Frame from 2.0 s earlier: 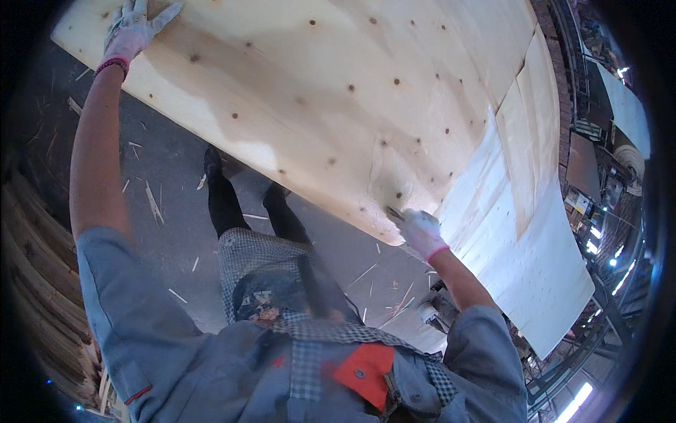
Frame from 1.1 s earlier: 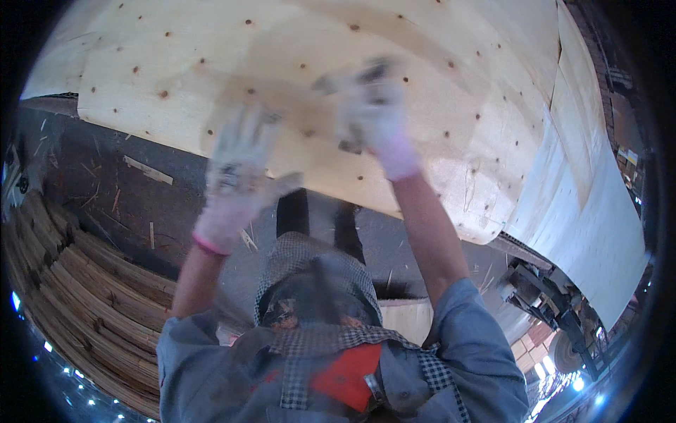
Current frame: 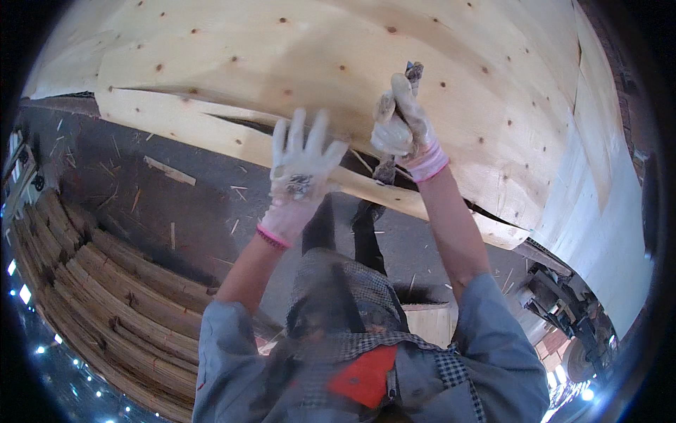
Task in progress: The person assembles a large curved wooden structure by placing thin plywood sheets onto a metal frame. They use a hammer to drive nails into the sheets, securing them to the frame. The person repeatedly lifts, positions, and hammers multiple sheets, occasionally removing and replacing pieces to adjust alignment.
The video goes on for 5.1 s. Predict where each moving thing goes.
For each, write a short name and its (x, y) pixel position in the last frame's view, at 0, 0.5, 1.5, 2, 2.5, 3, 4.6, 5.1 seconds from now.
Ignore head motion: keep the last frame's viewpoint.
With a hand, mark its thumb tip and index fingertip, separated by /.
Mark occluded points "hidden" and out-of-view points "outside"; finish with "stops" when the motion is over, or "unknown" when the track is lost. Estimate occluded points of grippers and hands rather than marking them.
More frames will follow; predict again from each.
worn metal hammer tool: (399, 125) (463, 116) (461, 181) (544, 360) (611, 309) (564, 262) (548, 249) (547, 251)
knotty veneer sheet piece: (290, 159) (294, 154) (234, 191) (342, 90) (635, 175) (542, 186) (513, 178) (517, 168)
left hand: (335, 184)/(341, 143) (336, 183)/(344, 139) (266, 238)/(266, 237) unknown
right hand: (400, 78)/(381, 98) (449, 112)/(447, 91) (439, 175)/(426, 151) (533, 370)/(577, 345) (620, 306)/(625, 303) (576, 256)/(575, 255) (559, 239)/(553, 235) (560, 244)/(557, 240)

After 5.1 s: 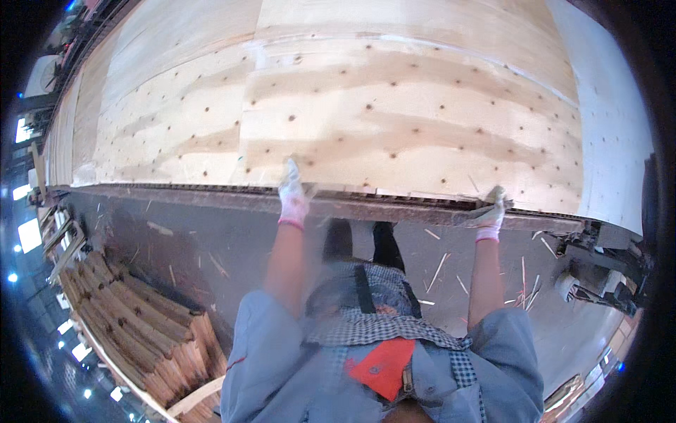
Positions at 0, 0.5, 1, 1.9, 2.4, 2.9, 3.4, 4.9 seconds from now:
worn metal hammer tool: (483, 211) (482, 213) (499, 236) (255, 307) (202, 311) (200, 369) (221, 395) (264, 400)
knotty veneer sheet piece: (401, 127) (377, 116) (233, 172) hidden hidden hidden hidden hidden
left hand: (291, 160)/(295, 164) (292, 163)/(298, 164) (316, 160)/(327, 168) (290, 344)/(302, 345) (257, 371)/(265, 369) (233, 395)/(241, 393) (255, 403)/(263, 402) (265, 399)/(268, 397)
right hand: (501, 189)/(497, 188) (498, 190)/(493, 186) (487, 218)/(487, 222) (323, 203)/(321, 194) (205, 313)/(203, 311) (207, 371)/(210, 371) (228, 398)/(229, 395) (269, 402)/(268, 400)

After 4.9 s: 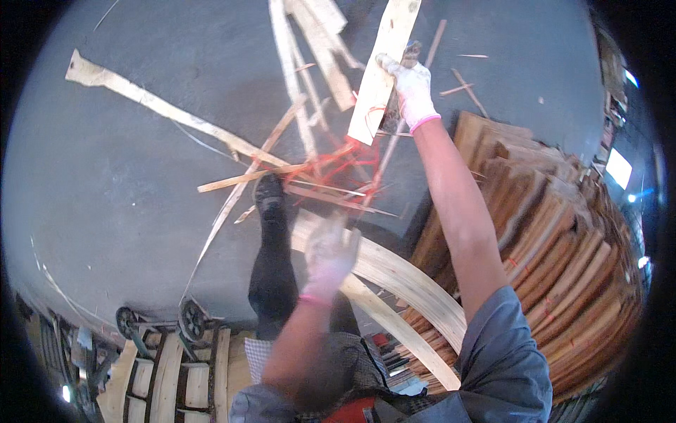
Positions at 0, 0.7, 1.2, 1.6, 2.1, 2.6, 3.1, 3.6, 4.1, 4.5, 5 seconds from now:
worn metal hammer tool: (401, 85) (464, 384) outside outside outside outside outside outside outside outside (238, 417)
long narrow veneer strip: (387, 58) (618, 279) hidden outside outside outside outside outside outside outside (261, 415)
tapered narrow veneer strip: hidden hidden hidden hidden hidden hidden hidden (230, 422) (265, 403) (256, 402) (256, 402)
right hand: (379, 57)/(384, 56) (454, 399)/(463, 370) outside outside outside outside outside outside (259, 422)/outside outside (239, 419)/(238, 417)

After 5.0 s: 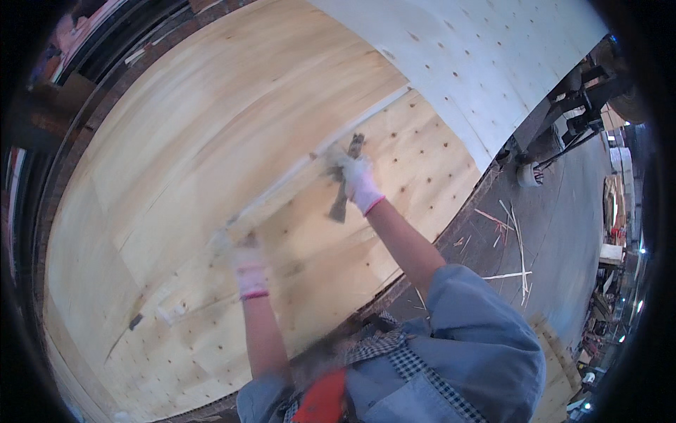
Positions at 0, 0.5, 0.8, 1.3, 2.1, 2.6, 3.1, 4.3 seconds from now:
worn metal hammer tool: (346, 180) (381, 131) (404, 130) (403, 123) (318, 193) (323, 188) (319, 187) (318, 186)
long narrow veneer strip: (243, 222) (275, 186) (250, 213) (252, 211) (236, 222) (226, 233) stops
flat dark metal blade: (135, 321) (135, 321) (135, 321) (135, 321) (135, 321) (167, 294) (135, 253) hidden
left hand: (218, 234)/(232, 219) (210, 246)/(213, 241) (222, 238)/(230, 239) (219, 238)/(231, 243) (204, 255)/(215, 255) (155, 303)/(162, 303) (151, 255)/(149, 259) (184, 263)/(178, 261)
right hand: (335, 148)/(332, 151) (371, 114)/(369, 115) (384, 108)/(386, 111) (378, 109)/(384, 109) (308, 197)/(285, 190) (315, 193)/(291, 187) stops

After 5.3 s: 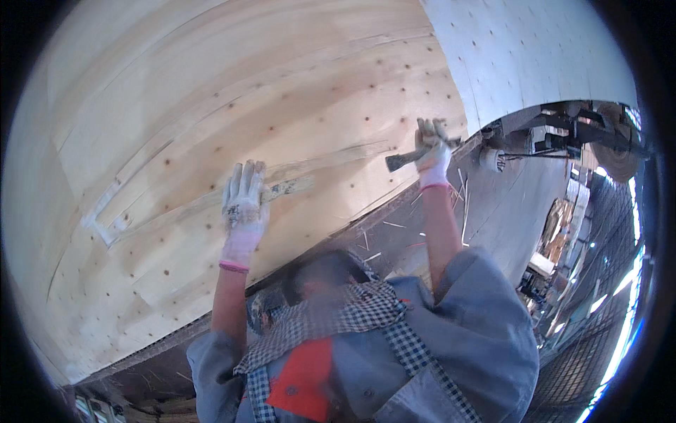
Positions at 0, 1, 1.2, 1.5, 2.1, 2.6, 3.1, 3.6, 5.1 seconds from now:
worn metal hammer tool: (420, 153) (329, 225) (281, 273) (223, 296) (128, 310) (128, 197) (136, 163) (147, 156) (123, 236)
tapered narrow veneer strip: (269, 185) (200, 285) (208, 319) (180, 336) (120, 307) (70, 264) (113, 271) (108, 284) (132, 278)
flat dark metal blade: hidden (193, 315) (189, 366) (145, 411) (110, 298) (54, 279) hidden hidden (91, 296)
left hand: (258, 189)/(256, 164) (207, 328)/(200, 314) (203, 372)/(203, 367) (173, 405)/(172, 394) (123, 314)/(125, 312) (64, 285)/(66, 278) (106, 232)/(96, 216) (99, 225)/(100, 224) (104, 308)/(109, 306)
right hand: (426, 128)/(429, 117) (304, 213)/(289, 192) (247, 261)/(244, 259) (195, 287)/(197, 290) (119, 321)/(113, 302) (103, 180)/(113, 174) (126, 171)/(140, 172) (128, 175)/(137, 164) (110, 247)/(118, 245)

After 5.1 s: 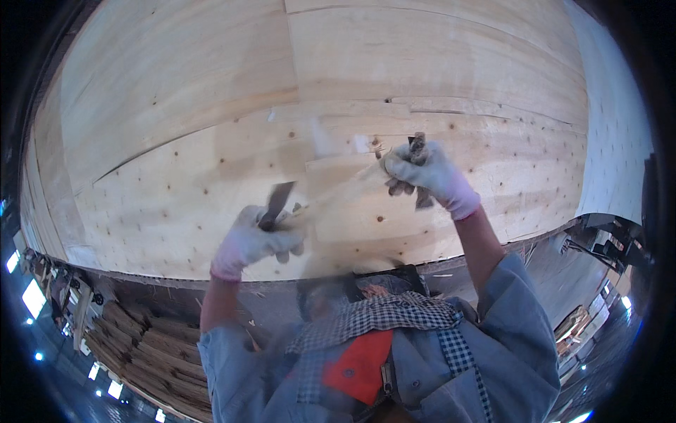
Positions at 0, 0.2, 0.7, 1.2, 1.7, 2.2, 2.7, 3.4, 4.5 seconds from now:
worn metal hammer tool: (420, 169) (359, 236) (423, 190) (403, 138) (347, 161) (356, 187) (338, 205) (403, 183) (451, 163)
tapered narrow veneer strip: (322, 206) (321, 212) (186, 245) (224, 226) (270, 218) (296, 207) (272, 164) (257, 164) (308, 199)
flat dark metal blade: (277, 205) (233, 170) (73, 215) (202, 148) (243, 126) (273, 120) (170, 101) (160, 192) (280, 139)
left hand: (302, 230)/(300, 229) (294, 215)/(298, 215) (111, 202)/(115, 187) (229, 163)/(238, 162) (253, 151)/(285, 152) (285, 144)/(298, 147) (216, 99)/(229, 91) (183, 178)/(188, 154) (304, 150)/(309, 158)
right hand: (385, 168)/(382, 170) (373, 201)/(363, 202) (407, 156)/(402, 160) (369, 134)/(385, 136) (330, 169)/(335, 170) (332, 193)/(328, 188) (315, 211)/(318, 211) (379, 174)/(379, 178) (430, 136)/(425, 127)

